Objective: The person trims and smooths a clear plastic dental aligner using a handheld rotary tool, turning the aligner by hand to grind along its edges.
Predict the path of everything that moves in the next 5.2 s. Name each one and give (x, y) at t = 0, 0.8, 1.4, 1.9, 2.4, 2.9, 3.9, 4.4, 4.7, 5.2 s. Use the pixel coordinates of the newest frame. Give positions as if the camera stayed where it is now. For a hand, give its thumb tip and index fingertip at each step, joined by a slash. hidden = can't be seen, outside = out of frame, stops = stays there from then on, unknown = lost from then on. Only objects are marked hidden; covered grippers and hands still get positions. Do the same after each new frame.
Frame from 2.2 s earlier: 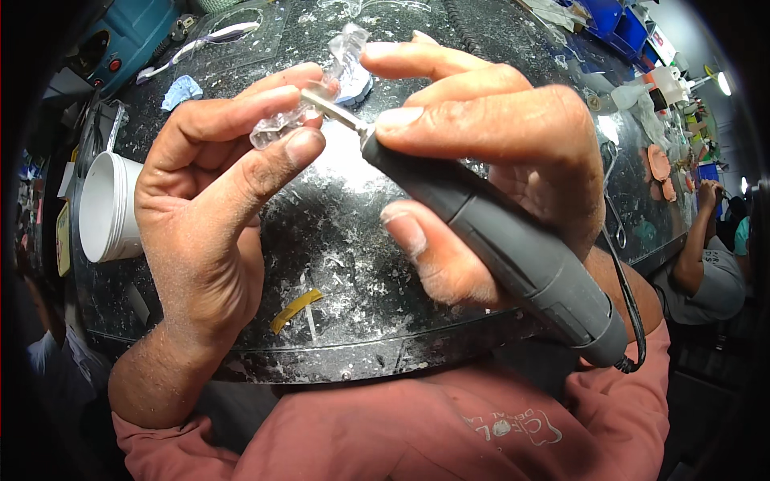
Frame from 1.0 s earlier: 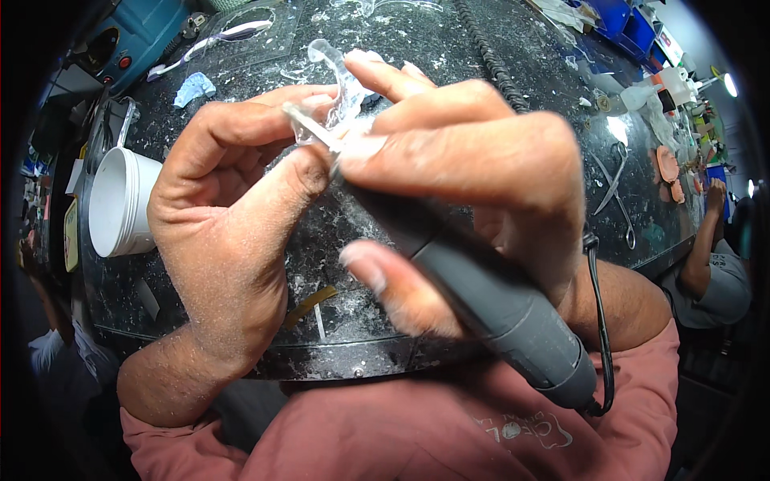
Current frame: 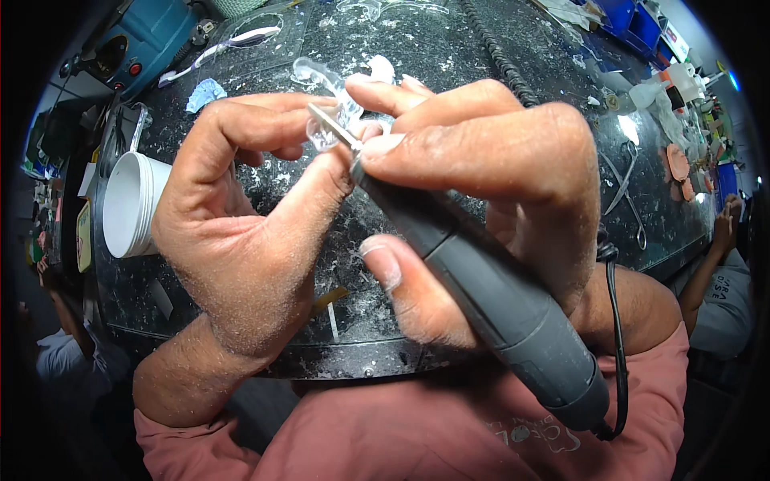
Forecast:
clear plastic dental aligner: (337, 106) (394, 92) (402, 112) (395, 120) (389, 130) (384, 127) (373, 136) (368, 127) (362, 127) (360, 118)
dark gray handheld rotary tool: (481, 286) (588, 177) (565, 185) (554, 200) (541, 217) (552, 195) (546, 191) (524, 241) (519, 241) (531, 253)
left hand: (324, 163)/(308, 133) (338, 159)/(332, 85) (339, 149)/(356, 108) (349, 154)/(365, 140) (350, 159)/(364, 122) (359, 138)/(366, 85) (353, 143)/(391, 108) (342, 160)/(377, 113) (341, 165)/(370, 116) (338, 145)/(357, 101)
right hand: (386, 258)/(375, 159) (448, 151)/(500, 34) (441, 124)/(483, 52) (418, 156)/(461, 82) (412, 178)/(451, 110) (416, 166)/(462, 75) (421, 179)/(437, 52) (427, 188)/(439, 153) (420, 199)/(440, 167) (431, 221)/(452, 159)

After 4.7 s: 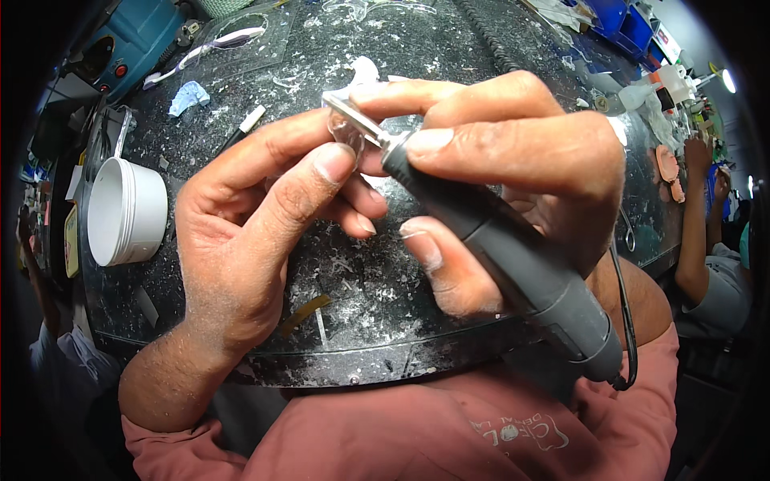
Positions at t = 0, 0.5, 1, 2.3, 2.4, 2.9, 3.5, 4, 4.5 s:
clear plastic dental aligner: (346, 130) (344, 120) (338, 118) (342, 122) (341, 124) (341, 120) (347, 123) (340, 125) (311, 180)
dark gray handheld rotary tool: (508, 250) (521, 263) (512, 252) (512, 261) (509, 256) (512, 260) (519, 256) (529, 258) (552, 220)
left hand: (324, 170)/(355, 118) (321, 149)/(341, 103) (313, 156)/(346, 114) (325, 161)/(350, 116) (322, 158)/(347, 111) (326, 159)/(350, 108) (327, 159)/(350, 95) (319, 163)/(337, 103) (361, 186)/(385, 152)
right hand: (405, 205)/(425, 174) (417, 228)/(438, 164) (404, 219)/(430, 154) (413, 224)/(444, 149) (417, 234)/(448, 140) (414, 242)/(428, 178) (420, 256)/(422, 194) (445, 255)/(447, 163) (420, 163)/(462, 65)

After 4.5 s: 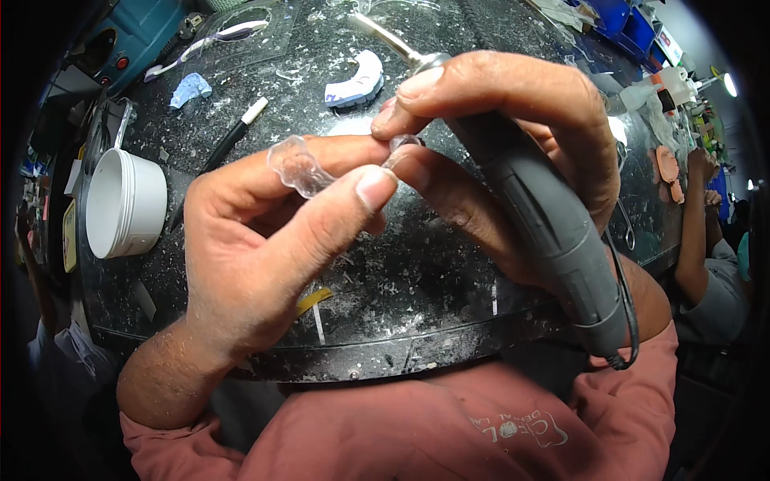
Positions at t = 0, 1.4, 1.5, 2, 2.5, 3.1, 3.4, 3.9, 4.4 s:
clear plastic dental aligner: (310, 173) (354, 136) (334, 121) (340, 112) (345, 112) (361, 134) (361, 136) (350, 143) (355, 128)
dark gray handheld rotary tool: (547, 210) (582, 174) (599, 179) (533, 215) (511, 229) (521, 232) (516, 224) (505, 236) (522, 245)
left hand: (360, 178)/(383, 146) (322, 164)/(355, 104) (310, 146)/(343, 94) (310, 146)/(335, 87) (313, 154)/(337, 91) (310, 150)/(338, 106) (320, 156)/(340, 112) (307, 149)/(340, 110) (307, 154)/(330, 106)
right hand: (418, 157)/(458, 60) (443, 117)/(434, 31) (464, 129)/(448, 44) (432, 173)/(450, 84) (411, 179)/(442, 135) (408, 175)/(453, 131) (410, 169)/(453, 128) (399, 193)/(437, 145) (407, 221)/(421, 169)

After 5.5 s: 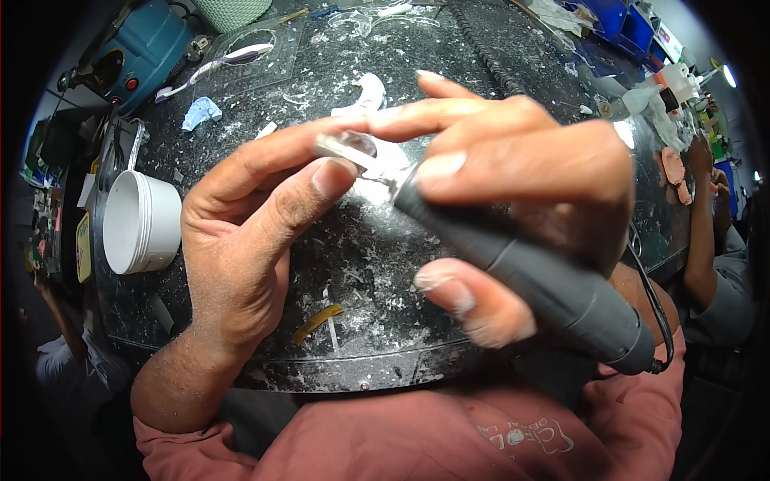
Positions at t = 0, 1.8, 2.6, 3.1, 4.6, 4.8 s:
clear plastic dental aligner: (351, 150) (372, 158) (319, 165) (333, 159) (323, 166) (331, 168)
dark gray handheld rotary tool: (535, 274) (560, 213) (488, 295) (481, 330) (506, 326) (516, 335)
left hand: (323, 187)/(337, 131) (344, 187)/(369, 125) (351, 208)/(341, 122) (374, 198)/(360, 110) (341, 209)/(354, 142) (344, 217)/(356, 148)
right hand: (435, 277)/(457, 153) (428, 149)/(428, 83) (412, 286)/(416, 161) (375, 305)/(377, 236) (400, 286)/(446, 222) (411, 325)/(416, 260)

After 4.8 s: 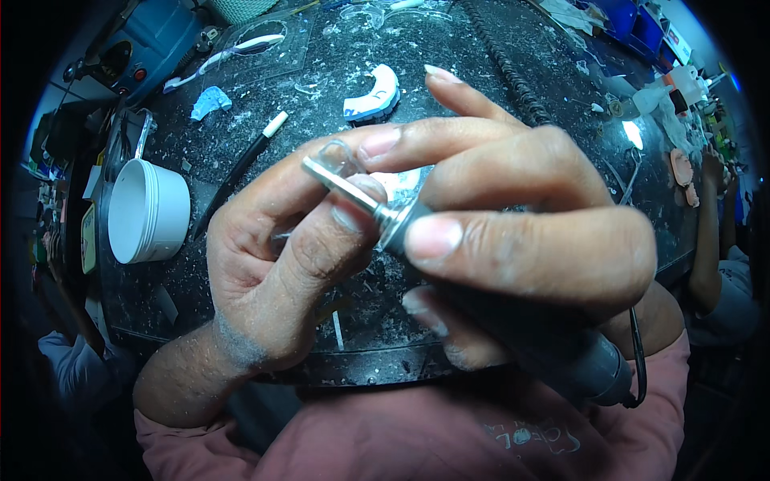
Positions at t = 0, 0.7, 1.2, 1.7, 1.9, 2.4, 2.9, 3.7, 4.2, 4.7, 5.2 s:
clear plastic dental aligner: (337, 159) (336, 164) (297, 199) (297, 191) (306, 205) (366, 199) (395, 141) (396, 107) (388, 154) (411, 132) (402, 137)
dark gray handheld rotary tool: (523, 325) (533, 326) (535, 313) (549, 314) (577, 204) (575, 214) (541, 224) (577, 214) (571, 224) (582, 135) (585, 145)
left hand: (351, 206)/(362, 140) (363, 204)/(383, 123) (353, 190)/(361, 110) (338, 188)/(347, 105) (367, 216)/(354, 106) (376, 192)/(345, 77) (355, 187)/(362, 125) (334, 155)/(331, 123) (329, 177)/(366, 120) (351, 180)/(376, 125) (332, 172)/(362, 110)
right hand: (417, 315)/(423, 247) (430, 307)/(425, 236) (445, 306)/(420, 230) (427, 253)/(400, 185) (455, 252)/(470, 85) (426, 181)/(428, 69) (438, 161)/(469, 106) (442, 156)/(500, 63) (421, 197)/(443, 102) (451, 122)/(447, 60) (454, 141)/(442, 65)

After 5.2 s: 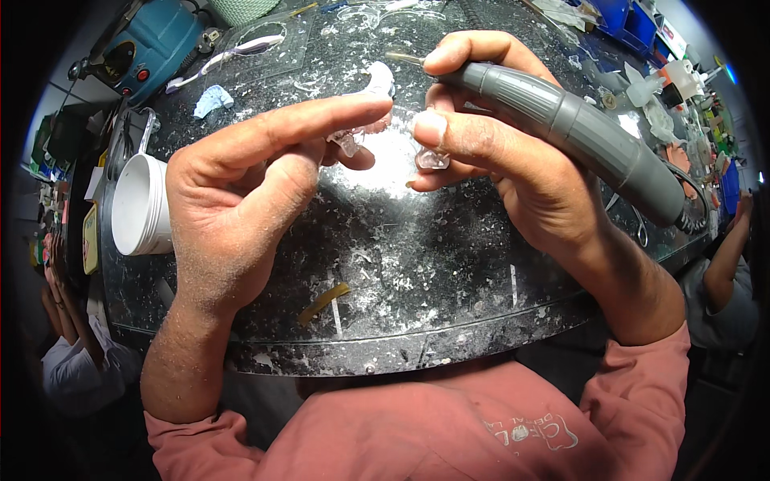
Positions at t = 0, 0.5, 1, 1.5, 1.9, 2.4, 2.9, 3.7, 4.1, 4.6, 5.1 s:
clear plastic dental aligner: (397, 124) (402, 189) (406, 227) (392, 223) (392, 224) (383, 206) (400, 211) (394, 186) (399, 190) (396, 187) (377, 177)
dark gray handheld rotary tool: (571, 126) (621, 183) (556, 271) (550, 266) (547, 275) (547, 279) (553, 265) (569, 270) (584, 167) (611, 183) (542, 297)
left hand: (330, 157)/(359, 100) (341, 163)/(368, 107) (338, 199)/(370, 132) (346, 190)/(376, 133) (345, 188)/(369, 132) (336, 199)/(353, 135) (334, 207)/(352, 137) (340, 213)/(355, 133) (345, 186)/(369, 113) (346, 190)/(352, 114) (332, 188)/(335, 113)
right hand: (445, 126)/(434, 58) (566, 203)/(485, 41) (455, 265)/(501, 198) (445, 289)/(463, 209) (452, 277)/(479, 236) (458, 284)/(486, 221) (462, 282)/(497, 207) (496, 303)/(517, 153) (436, 192)/(452, 75) (535, 257)/(495, 52) (443, 300)/(497, 203)

